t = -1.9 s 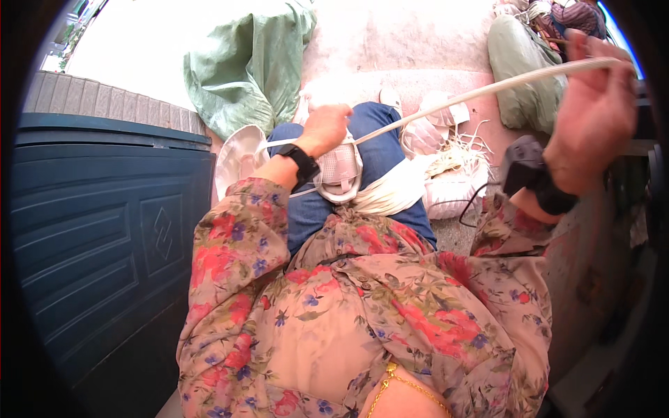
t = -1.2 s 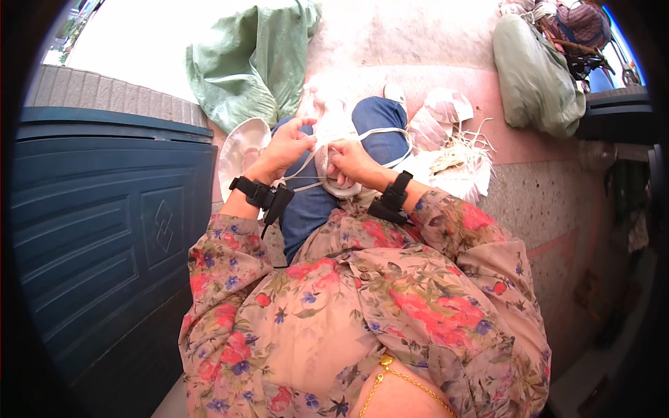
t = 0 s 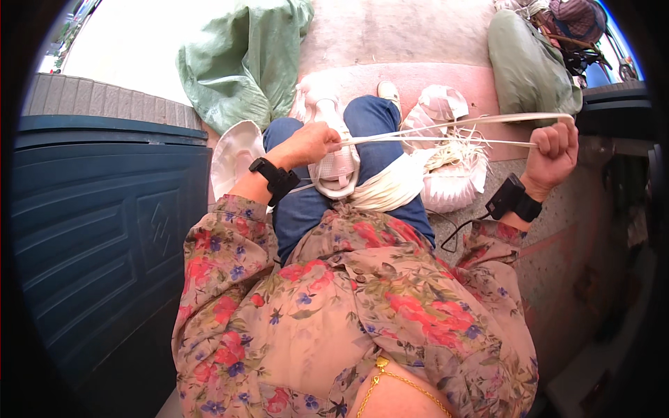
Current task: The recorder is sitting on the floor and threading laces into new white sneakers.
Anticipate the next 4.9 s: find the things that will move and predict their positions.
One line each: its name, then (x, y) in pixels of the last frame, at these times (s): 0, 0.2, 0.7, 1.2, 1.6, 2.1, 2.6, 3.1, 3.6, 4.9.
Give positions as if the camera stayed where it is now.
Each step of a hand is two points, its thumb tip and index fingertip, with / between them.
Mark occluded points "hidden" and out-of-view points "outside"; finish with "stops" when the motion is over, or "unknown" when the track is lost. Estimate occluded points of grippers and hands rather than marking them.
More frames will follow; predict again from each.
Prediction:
white shoelace: (392, 137) (362, 141) (319, 141) (329, 143) (328, 142) (323, 145) (329, 140) (324, 141) (336, 140) (336, 134)
left hand: (334, 144)/(335, 142) (309, 124)/(310, 134) (205, 106)/(213, 105) (328, 150)/(321, 158) (329, 147)/(327, 160) (330, 149)/(329, 161) (334, 149)/(332, 147) (315, 148)/(311, 159) (327, 152)/(325, 149) (337, 150)/(335, 149)
right hand: (575, 127)/(572, 137) (508, 87)/(493, 86) (352, 153)/(354, 150) (343, 151)/(343, 152) (343, 150)/(341, 149) (341, 147)/(338, 139) (334, 143)/(335, 135) (328, 156)/(331, 151) (351, 127)/(349, 132) (341, 133)/(339, 137)

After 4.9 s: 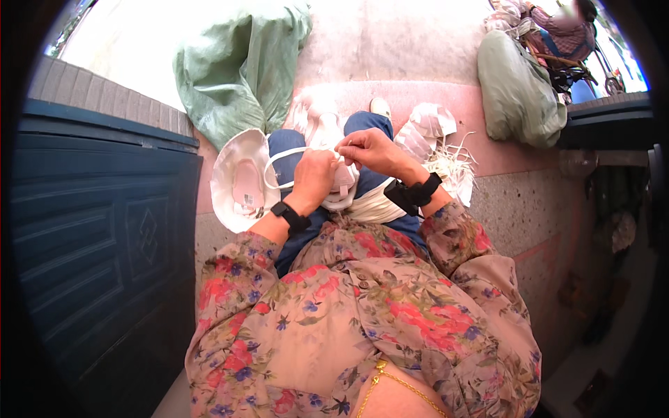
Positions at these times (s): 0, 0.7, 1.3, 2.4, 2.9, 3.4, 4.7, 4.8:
white shoelace: (332, 152) (332, 153) (328, 153) (333, 164) (330, 168) (334, 167) (327, 167) (327, 167)
left hand: (332, 167)/(330, 166) (330, 162)/(324, 169) (334, 164)/(324, 168) (131, 141)/(140, 138) (304, 160)/(299, 161) (324, 173)/(317, 169) (301, 176)/(300, 177) (302, 176)/(300, 176)
right hand: (339, 151)/(336, 155) (343, 170)/(346, 166) (333, 167)/(336, 161) (474, 147)/(473, 145) (356, 175)/(353, 162) (346, 169)/(352, 165) (357, 168)/(361, 170) (357, 167)/(361, 169)

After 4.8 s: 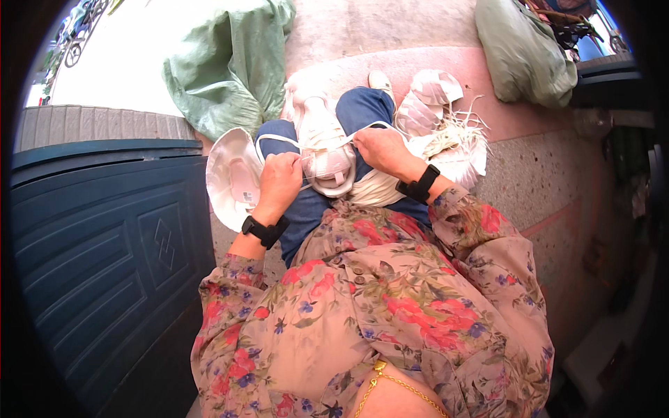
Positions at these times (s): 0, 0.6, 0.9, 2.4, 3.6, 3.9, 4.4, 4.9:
white shoelace: (326, 147) (328, 143) (329, 143) (332, 116) (321, 138) (309, 152) (309, 144) (329, 143)
left hand: (300, 160)/(300, 160) (305, 159)/(303, 160) (308, 155)/(306, 157) (329, 103)/(320, 91) (305, 146)/(300, 150) (298, 162)/(293, 167) (298, 159)/(294, 161) (280, 150)/(281, 147)
right hand: (359, 143)/(364, 145) (357, 143)/(356, 142) (354, 142)/(358, 141) (350, 150)/(350, 148) (329, 158)/(330, 163) (312, 164)/(310, 165) (304, 167)/(304, 166) (386, 127)/(379, 132)

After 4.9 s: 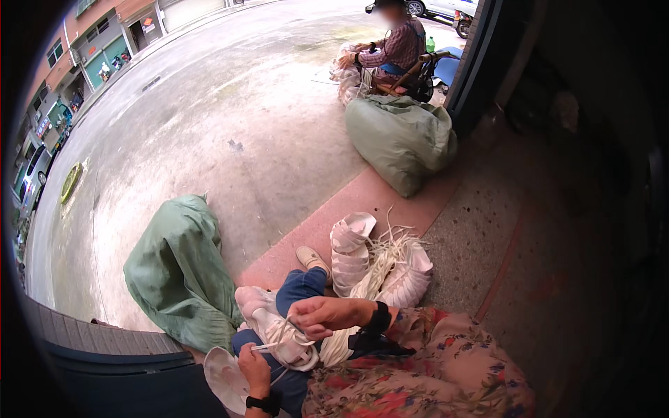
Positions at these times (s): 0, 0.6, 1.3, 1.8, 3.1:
white shoelace: (280, 338) (294, 327) (281, 335) (287, 330) (287, 336)
left hand: (253, 350)/(253, 348) (280, 339)/(275, 332) (176, 325)/(182, 322) (282, 355)/(281, 354) (281, 353)/(278, 354)
right hand: (301, 320)/(300, 323) (343, 286)/(331, 289) (337, 245)/(330, 251) (313, 328)/(316, 327) (310, 327)/(309, 326)

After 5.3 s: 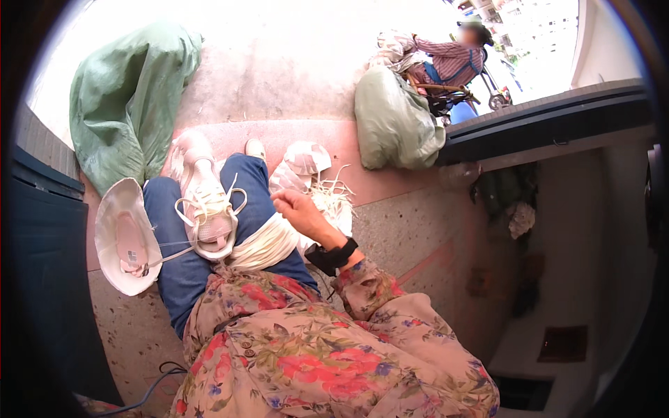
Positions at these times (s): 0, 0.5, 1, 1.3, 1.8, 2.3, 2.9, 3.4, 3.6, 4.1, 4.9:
white sneaker upper: (128, 237) (128, 237) (128, 237) (126, 244) (146, 257) (187, 254) (207, 208) (210, 213) (208, 215) (193, 225) (167, 195)
stack of white sneaker uppers: (192, 154) (192, 154) (192, 154) (192, 154) (192, 154) (192, 154) (192, 154) (192, 154) (191, 167) (194, 196) (175, 180)
right hand: (275, 203)/(273, 200) (262, 208)/(260, 205) (261, 215)/(258, 210) (254, 215)/(250, 214) (156, 243)/(163, 255) (206, 225)/(197, 227) (236, 178)/(223, 173) (227, 178)/(214, 175) (228, 174)/(216, 171) (225, 210)/(210, 227) (210, 192)/(206, 195)

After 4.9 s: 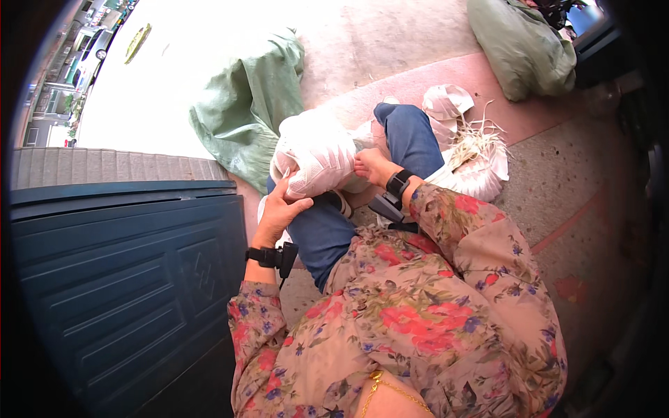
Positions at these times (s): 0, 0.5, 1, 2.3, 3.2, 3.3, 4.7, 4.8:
white sneaker upper: (303, 169) (296, 162) (201, 188) (223, 201) (334, 171) stops
stack of white sneaker uppers: (318, 153) (314, 149) (237, 153) (258, 162) (318, 140) (320, 140) (325, 127) (325, 127)
left hand: (309, 200)/(299, 175) (297, 190)/(293, 174) (217, 206)/(213, 192) (249, 212)/(244, 196) (320, 176)/(312, 179) (321, 176)/(314, 180) (381, 186)/(378, 188) (375, 180)/(374, 182)
right hand: (352, 155)/(349, 159) (346, 144)/(347, 148) (252, 113)/(252, 120) (290, 140)/(280, 135) (354, 178)/(356, 165) (355, 178)/(358, 165) (392, 181)/(391, 177) (385, 173)/(385, 174)

